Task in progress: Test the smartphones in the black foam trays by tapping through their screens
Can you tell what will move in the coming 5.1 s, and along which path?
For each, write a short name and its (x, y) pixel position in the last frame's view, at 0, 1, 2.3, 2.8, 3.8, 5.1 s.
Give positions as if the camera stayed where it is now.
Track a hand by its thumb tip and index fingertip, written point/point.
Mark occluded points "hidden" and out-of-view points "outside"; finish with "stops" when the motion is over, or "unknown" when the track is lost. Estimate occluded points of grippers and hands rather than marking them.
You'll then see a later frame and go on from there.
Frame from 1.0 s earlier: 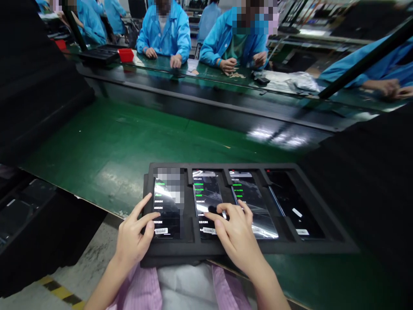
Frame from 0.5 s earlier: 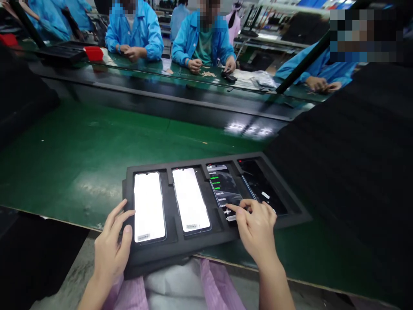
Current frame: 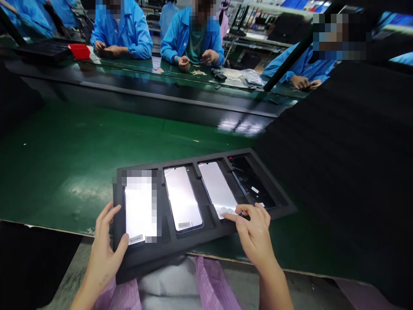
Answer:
left hand: (123, 228)/(121, 207) (140, 224)/(134, 202) (145, 222)/(143, 204) (145, 222)/(145, 205) (127, 234)/(120, 205) (129, 226)/(117, 203)
right hand: (238, 219)/(221, 215) (202, 209)/(218, 187) (192, 207)/(211, 181) (192, 206)/(208, 181) (193, 208)/(206, 183) (255, 219)/(231, 212)

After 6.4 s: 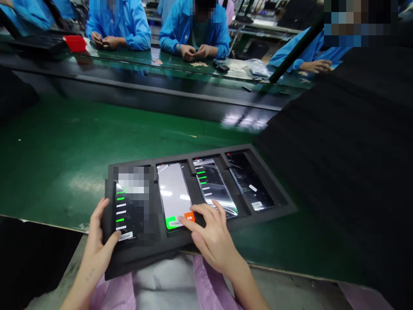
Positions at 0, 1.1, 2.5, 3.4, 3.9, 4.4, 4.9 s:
right hand: (196, 229)/(180, 220) (204, 218)/(190, 213) (239, 221)/(221, 206) unknown

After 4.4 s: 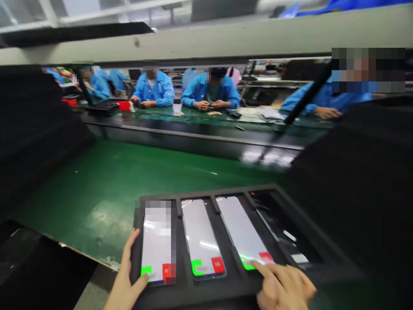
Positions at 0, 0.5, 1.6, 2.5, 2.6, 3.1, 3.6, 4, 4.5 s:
left hand: (145, 265)/(135, 233) (146, 261)/(136, 230) (143, 259)/(139, 221) (143, 245)/(137, 214) (143, 248)/(138, 214) (148, 249)/(138, 215) (144, 242)/(138, 214) (144, 239)/(138, 214) (140, 243)/(151, 231)
right hand: (267, 282)/(251, 269) (270, 277)/(250, 267) (210, 260)/(200, 253) (218, 252)/(206, 245) (218, 253)/(206, 246) (211, 257)/(200, 256) (258, 246)/(243, 244) (266, 251)/(246, 251) (264, 246)/(244, 235)

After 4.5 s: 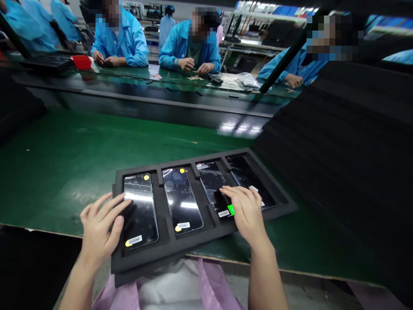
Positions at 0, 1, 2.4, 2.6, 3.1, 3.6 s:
left hand: (121, 215)/(132, 202) (110, 221)/(126, 210) (122, 199)/(115, 180) (122, 219)/(111, 194) (126, 217)/(114, 194) (127, 223)/(114, 198)
right hand: (235, 198)/(219, 192) (194, 213)/(181, 212) (200, 217)/(186, 209) (197, 214)/(184, 210) (208, 211)/(194, 206) (239, 207)/(223, 204)

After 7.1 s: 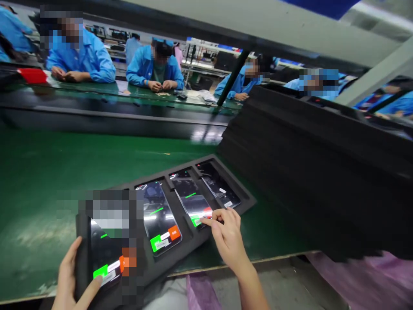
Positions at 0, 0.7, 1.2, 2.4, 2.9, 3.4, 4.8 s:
black foam tray with four smartphones: (174, 215) (174, 215) (174, 215) (170, 202) (225, 142) outside hidden
left hand: (96, 263)/(76, 237) (91, 267)/(77, 240) (90, 270)/(77, 244) unknown
right hand: (214, 223)/(198, 219) (168, 243)/(152, 243) (195, 235)/(177, 227) (250, 183)/(247, 186) outside outside (210, 182)/(212, 181)

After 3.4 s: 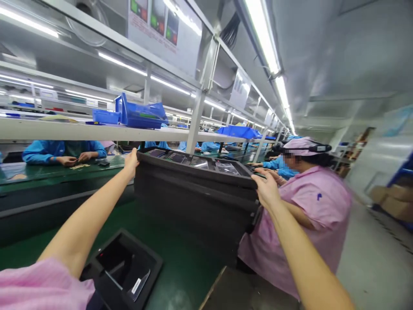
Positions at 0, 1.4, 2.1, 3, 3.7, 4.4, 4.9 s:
left hand: (143, 147)/(139, 147) outside outside outside outside unknown
right hand: (250, 171)/(252, 170) (125, 258)/(133, 253) (95, 285)/(107, 262) (79, 305)/(92, 279) (135, 263)/(136, 260) outside outside

